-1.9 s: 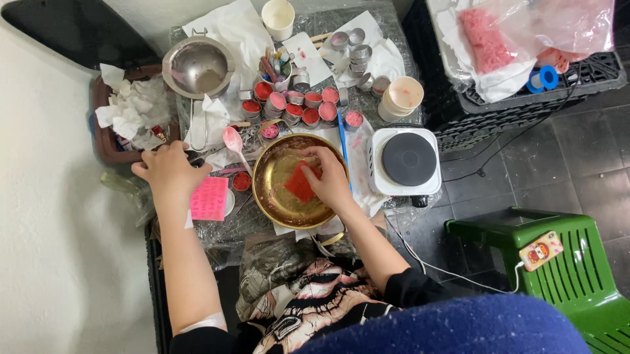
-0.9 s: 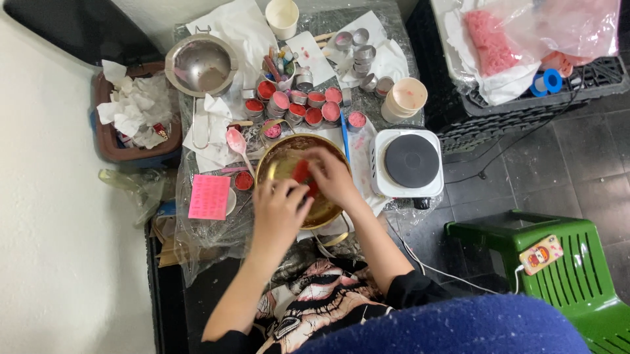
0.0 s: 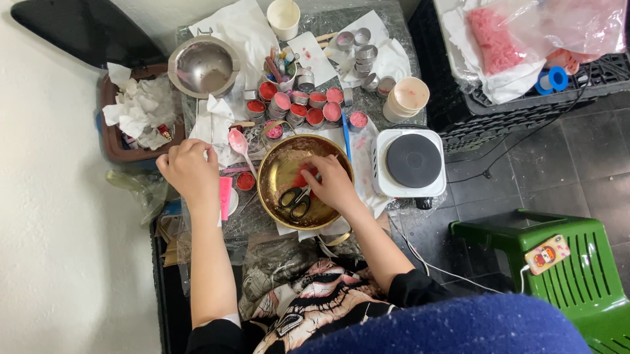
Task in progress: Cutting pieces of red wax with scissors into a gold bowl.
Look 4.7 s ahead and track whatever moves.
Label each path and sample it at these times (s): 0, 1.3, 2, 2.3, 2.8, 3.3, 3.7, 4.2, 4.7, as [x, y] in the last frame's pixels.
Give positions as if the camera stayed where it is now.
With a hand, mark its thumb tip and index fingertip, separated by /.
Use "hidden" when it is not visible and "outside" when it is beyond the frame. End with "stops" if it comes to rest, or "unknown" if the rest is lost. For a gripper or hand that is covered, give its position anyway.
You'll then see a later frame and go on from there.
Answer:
red wax slab: [302, 178] [312, 181] [314, 177] [306, 171] [309, 168] [296, 169] [292, 173] [297, 175] [293, 168]
black-handled scissors: [300, 195] [294, 161] [338, 152] [345, 149] [344, 152] [338, 153] [340, 154] [346, 151] [345, 151]
left hand: [209, 149]/[208, 150] [298, 164]/[304, 157] [313, 190]/[300, 164] [300, 171]/[295, 162] [290, 167]/[293, 162] [297, 173]/[297, 158] [294, 175]/[297, 168] [299, 175]/[300, 166] [303, 180]/[298, 159]
right hand: [304, 173]/[304, 166] [307, 191]/[307, 174] [327, 172]/[328, 146] [336, 164]/[340, 141] [321, 171]/[328, 154] [314, 177]/[323, 160] [316, 175]/[324, 157] [324, 169]/[332, 150] [320, 170]/[331, 153]

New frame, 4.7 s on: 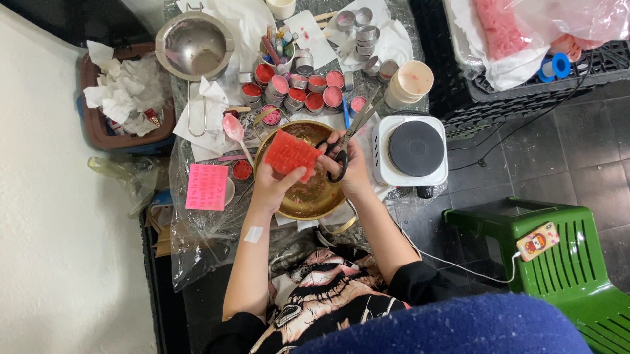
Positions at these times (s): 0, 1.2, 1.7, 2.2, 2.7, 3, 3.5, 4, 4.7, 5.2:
red wax slab: [291, 156] [267, 157] [278, 158] [287, 163] [291, 166] [291, 172] [294, 172] [300, 173] [307, 179] [316, 180]
black-handled scissors: [346, 139] [326, 194] [328, 194] [330, 197] [332, 199] [332, 200] [337, 203] [339, 203] [341, 205] [345, 214]
left hand: [302, 169]/[297, 147] [279, 172]/[275, 162] [290, 173]/[285, 162] [299, 180]/[297, 171] [302, 183]/[302, 175] [289, 177]/[290, 173] [290, 167]/[284, 155] [279, 164]/[282, 161] [287, 167]/[288, 165] [293, 178]/[293, 175]
right hand: [320, 158]/[331, 141] [326, 213]/[328, 193] [326, 212]/[330, 196] [325, 218]/[331, 201] [327, 217]/[329, 205] [327, 219]/[328, 206] [334, 224]/[332, 212] [339, 225]/[337, 216] [337, 227]/[338, 212] [335, 228]/[334, 215]

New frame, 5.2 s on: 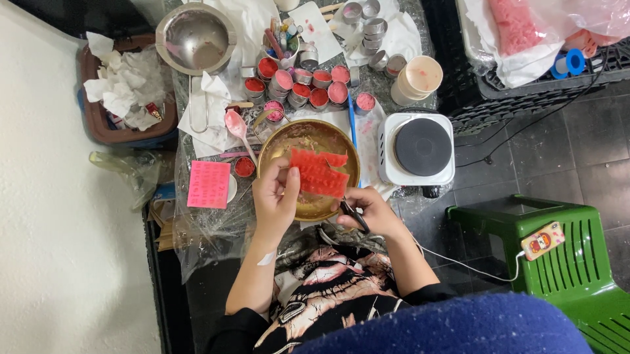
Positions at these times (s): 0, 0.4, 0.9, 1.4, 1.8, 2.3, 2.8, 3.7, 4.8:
red wax slab: [318, 173] [314, 181] [308, 182] [314, 187] [311, 186] [311, 184] [273, 164] [293, 166] [296, 167]
black-handled scissors: [348, 207] [346, 206] [345, 201] [346, 204] [345, 202] [344, 197] [353, 200] [353, 193] [350, 193]
left hand: [295, 170]/[295, 167] [293, 170]/[294, 165] [295, 168]/[292, 162] [299, 170]/[299, 169] [300, 170]/[293, 163] [302, 169]/[298, 164] [271, 158]/[273, 145] [304, 168]/[289, 132] [306, 167]/[291, 139]
right hand: [337, 222]/[336, 208] [340, 227]/[341, 209] [341, 219]/[344, 204] [338, 224]/[342, 204] [340, 222]/[342, 201] [338, 211]/[343, 198] [344, 227]/[346, 200] [353, 214]/[358, 190] [345, 212]/[351, 190]

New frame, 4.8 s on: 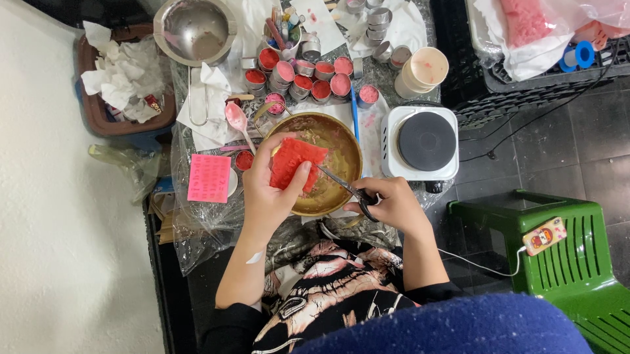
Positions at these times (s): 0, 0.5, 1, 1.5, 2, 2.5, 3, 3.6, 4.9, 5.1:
red wax slab: [297, 164] [293, 166] [290, 173] [283, 168] [293, 174] [294, 176] [293, 181] [302, 187] [284, 186] [285, 187]
black-handled scissors: [351, 190] [366, 190] [349, 173] [335, 202] [327, 198] [330, 199] [336, 196] [334, 201] [354, 199] [355, 200]
small red wax piece: hidden [314, 170] [323, 172] [325, 162] stops
left hand: [307, 164]/[291, 136] [298, 160]/[280, 151] [295, 164]/[281, 156] [282, 158]/[269, 135] [296, 161]/[288, 143] [298, 164]/[290, 144] [300, 168]/[295, 150] [300, 170]/[298, 155] [301, 182]/[308, 167] [302, 183]/[310, 168]
right hand: [346, 208]/[353, 187] [348, 202]/[354, 181] [329, 181]/[339, 165] [325, 221]/[331, 207] [320, 220]/[322, 204] [322, 218]/[324, 205] [326, 215]/[332, 199] [323, 227]/[329, 204] [359, 229]/[360, 201] [359, 225]/[361, 200]

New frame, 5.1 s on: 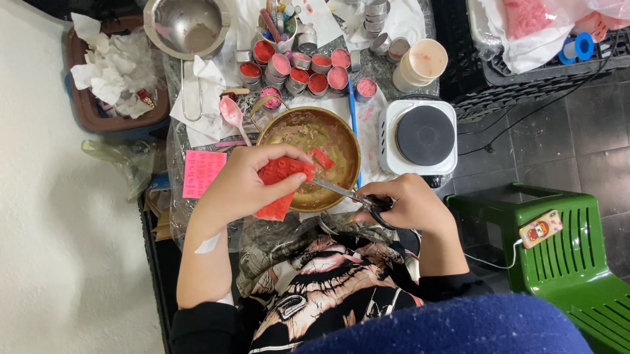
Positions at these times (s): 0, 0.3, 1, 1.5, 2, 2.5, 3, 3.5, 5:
red wax slab: [282, 184] [282, 185] [283, 178] [296, 183] [300, 181] [302, 181] [293, 172] [290, 171] [296, 167]
left hand: [301, 180]/[308, 165] [301, 179]/[309, 164] [297, 164]/[300, 149] [301, 167]/[304, 154] [306, 168]/[305, 154] [311, 168]/[310, 155] [306, 165]/[289, 127] [305, 170]/[300, 135] [311, 175]/[314, 150]
right hand: [358, 222]/[359, 196] [360, 220]/[362, 196] [353, 218]/[356, 191] [342, 220]/[347, 190] [343, 220]/[346, 194] [339, 220]/[347, 205] [344, 220]/[352, 204] [350, 229]/[352, 210] [351, 231]/[353, 211]

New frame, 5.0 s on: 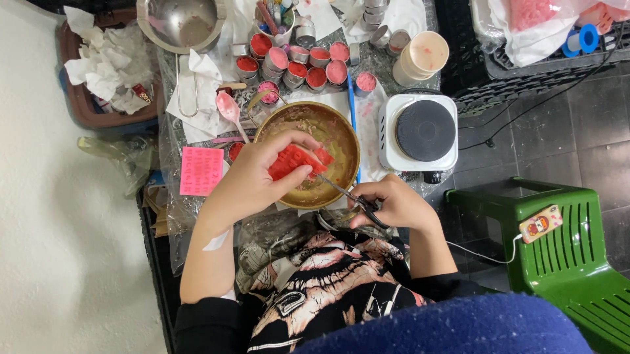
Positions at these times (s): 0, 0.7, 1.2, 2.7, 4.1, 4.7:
red wax slab: [295, 162] [293, 156] [297, 159] [269, 120] [262, 50] [260, 57]
black-handled scissors: [353, 198] [353, 197] [356, 199] [319, 170] [312, 102] [313, 100]
left hand: [310, 171]/[314, 145] [291, 164]/[289, 136] [300, 166]/[306, 139] [267, 123]/[262, 98] [256, 48]/[253, 29] [252, 53]/[250, 41]
right hand: [351, 227]/[353, 206] [351, 228]/[354, 205] [355, 229]/[356, 208] [316, 199]/[327, 175] [309, 128]/[324, 110] [307, 124]/[323, 106]

